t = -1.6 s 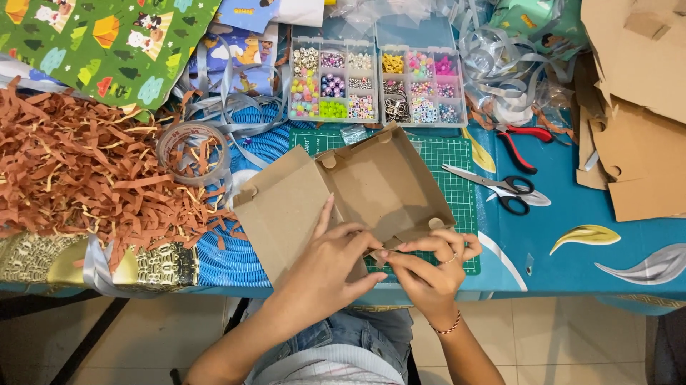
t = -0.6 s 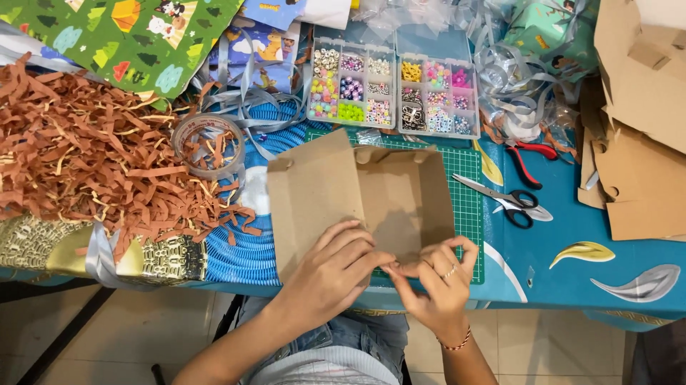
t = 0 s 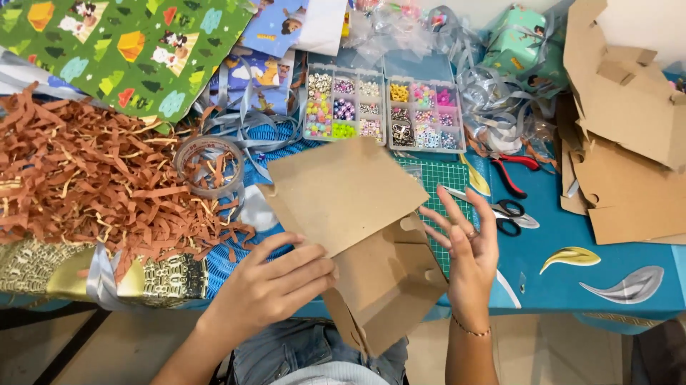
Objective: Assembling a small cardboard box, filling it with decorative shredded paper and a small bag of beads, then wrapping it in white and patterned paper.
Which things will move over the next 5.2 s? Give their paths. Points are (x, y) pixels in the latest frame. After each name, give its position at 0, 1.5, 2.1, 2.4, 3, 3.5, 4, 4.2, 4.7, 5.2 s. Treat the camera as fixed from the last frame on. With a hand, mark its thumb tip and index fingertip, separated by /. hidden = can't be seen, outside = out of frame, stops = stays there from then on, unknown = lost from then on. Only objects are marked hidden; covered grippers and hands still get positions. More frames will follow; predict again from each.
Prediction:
small brown cardboard box: (362, 241) (378, 235) (370, 237) (372, 238) (361, 243) (359, 223) (355, 241) (376, 279) (389, 259) (404, 261)
left hand: (327, 273)/(332, 276) (372, 288)/(377, 300) (394, 314)/(383, 310) (400, 315)/(391, 317) (402, 325)/(408, 308) (401, 332)/(402, 292) (377, 322)/(412, 314) (331, 296)/(341, 295) (324, 265)/(315, 265) (343, 285)/(342, 275)
right hand: (456, 226)/(467, 191) (407, 316)/(407, 310) (416, 324)/(417, 323) (413, 312)/(415, 316) (411, 315)/(420, 307) (418, 315)/(409, 291) (424, 304)/(445, 299) (468, 272)/(476, 283) (460, 210)/(468, 186) (362, 289)/(375, 284)

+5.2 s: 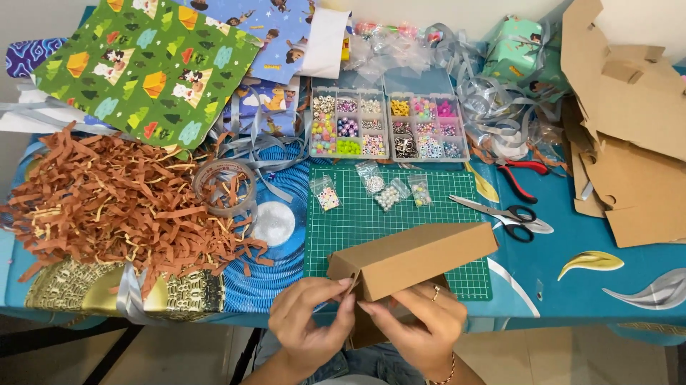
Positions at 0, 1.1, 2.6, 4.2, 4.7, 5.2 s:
small brown cardboard box: (407, 267) (408, 253) (403, 217) stops
pile of brown shredded paper: (129, 205) (129, 205) (129, 205) (162, 199) (176, 187) (146, 198)
left hand: (348, 292)/(347, 282) (365, 309)/(354, 290) (317, 215)/(274, 161) (108, 164)/(13, 146) (115, 163)/(115, 177) (90, 222)/(65, 182)
right hand: (368, 296)/(380, 292) (368, 298)/(369, 305) (386, 265)/(378, 265) unknown

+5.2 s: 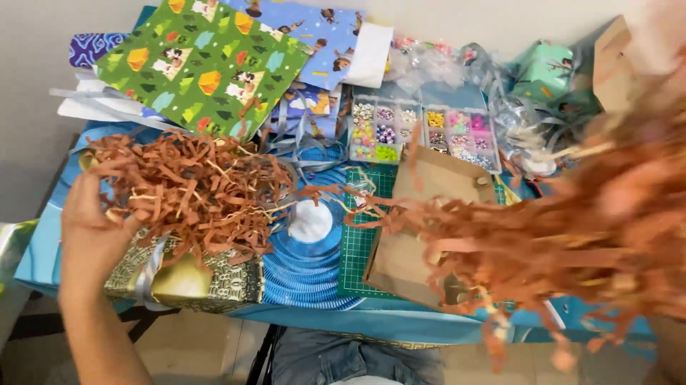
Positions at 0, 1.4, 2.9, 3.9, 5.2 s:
handful of brown shredded paper: hidden (441, 256) (431, 262) (427, 262) (431, 267)
small bag of white letter beads: (364, 207) (364, 207) (364, 207) (364, 207) (364, 230)
left hand: (145, 213)/(129, 174) (350, 246)/(371, 204) (355, 196)/(350, 162) (324, 206)/(323, 206) (348, 232)/(352, 219)

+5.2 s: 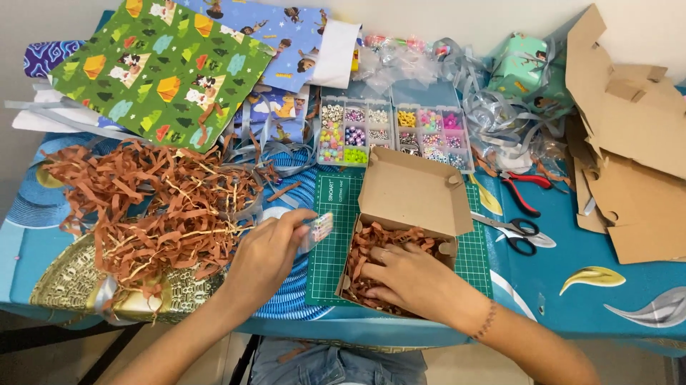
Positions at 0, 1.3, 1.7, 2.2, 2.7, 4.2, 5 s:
small brown cardboard box: (405, 227) (396, 224) (371, 246) (348, 254) stops
handful of brown shredded paper: (388, 265) (361, 236) stops
small bag of white letter beads: (318, 229) (368, 249) (345, 262) stops
small bag of pastel beads: hidden hidden hidden (422, 194) (454, 237) (367, 260) (367, 260)
small bag of white pearl beads: hidden hidden hidden (407, 179) (407, 179) (407, 179) (421, 218)
left hand: (306, 231)/(311, 217) (349, 263)/(341, 227) (322, 266)/(310, 239) (296, 282)/(274, 257) (302, 277)/(288, 253) (298, 281)/(286, 262) (300, 277)/(291, 258)
right hand: (369, 289)/(372, 277) (396, 257)/(399, 238) (432, 263)/(420, 259) (424, 235)/(420, 205) (455, 255)/(465, 259) (413, 236)/(418, 216) (444, 253)/(449, 247)

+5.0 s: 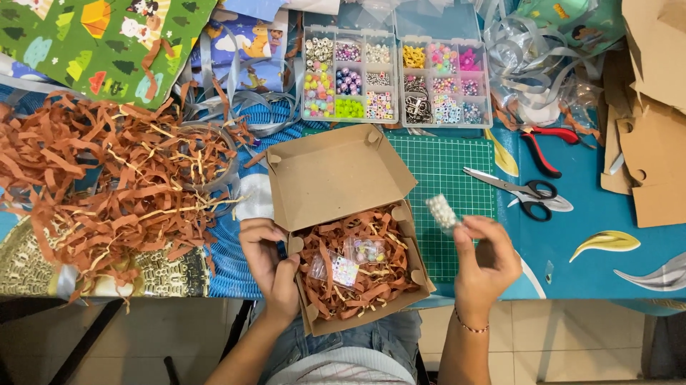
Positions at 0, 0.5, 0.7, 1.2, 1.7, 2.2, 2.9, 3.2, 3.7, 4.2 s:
small bag of white letter beads: (337, 269) (337, 269) (337, 269) (337, 269) hidden hidden (322, 254) (324, 263) stops
small bag of pastel beads: (367, 251) (367, 251) (367, 251) (367, 251) (367, 251) (367, 251) (367, 251) (374, 249) (386, 246) (377, 247)
small bag of white pearl beads: (441, 212) (353, 292) (349, 292) stops
left hand: (291, 261)/(279, 244) (291, 259)/(281, 243) (291, 259)/(281, 243) (293, 258)/(283, 243) (293, 257)/(286, 244) (296, 257)/(288, 243) (295, 255)/(290, 242) (297, 255)/(290, 241) (296, 257)/(290, 242) (289, 228)/(269, 223)
right hand: (456, 230)/(462, 224) (421, 334)/(380, 304) (370, 329)/(347, 291) (364, 314)/(346, 290) (312, 295)/(303, 266) (352, 269)/(342, 236) (326, 316)/(322, 310) (364, 270)/(356, 237) (404, 272)/(384, 251) (432, 200)/(435, 199)

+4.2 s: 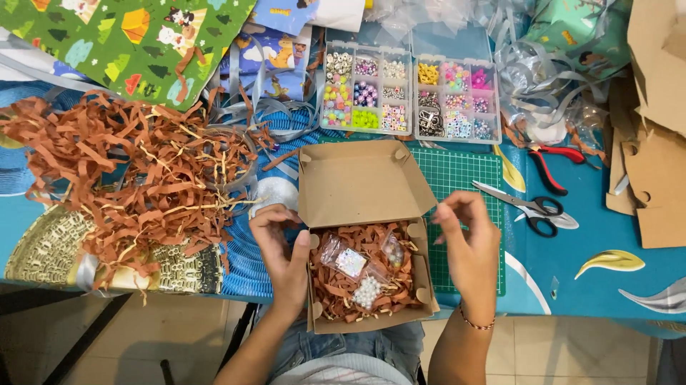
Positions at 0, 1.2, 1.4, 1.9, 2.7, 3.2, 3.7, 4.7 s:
small brown cardboard box: (367, 230) (372, 215) (379, 221) (374, 260) (365, 268) (370, 268) (366, 254) (366, 248)
left hand: (306, 226)/(286, 220) (300, 222)/(291, 206) (299, 223)/(282, 209) (307, 227)/(301, 224) (293, 292)/(296, 249) (328, 325)/(331, 273) (334, 281)/(328, 258) (317, 284)/(323, 262)
right hand: (444, 206)/(445, 206) (434, 216)/(443, 196) (434, 217)/(441, 215) (414, 239)/(420, 225) (444, 296)/(436, 296) (416, 323)/(425, 313) (423, 310)/(439, 307) (367, 288)/(365, 288)

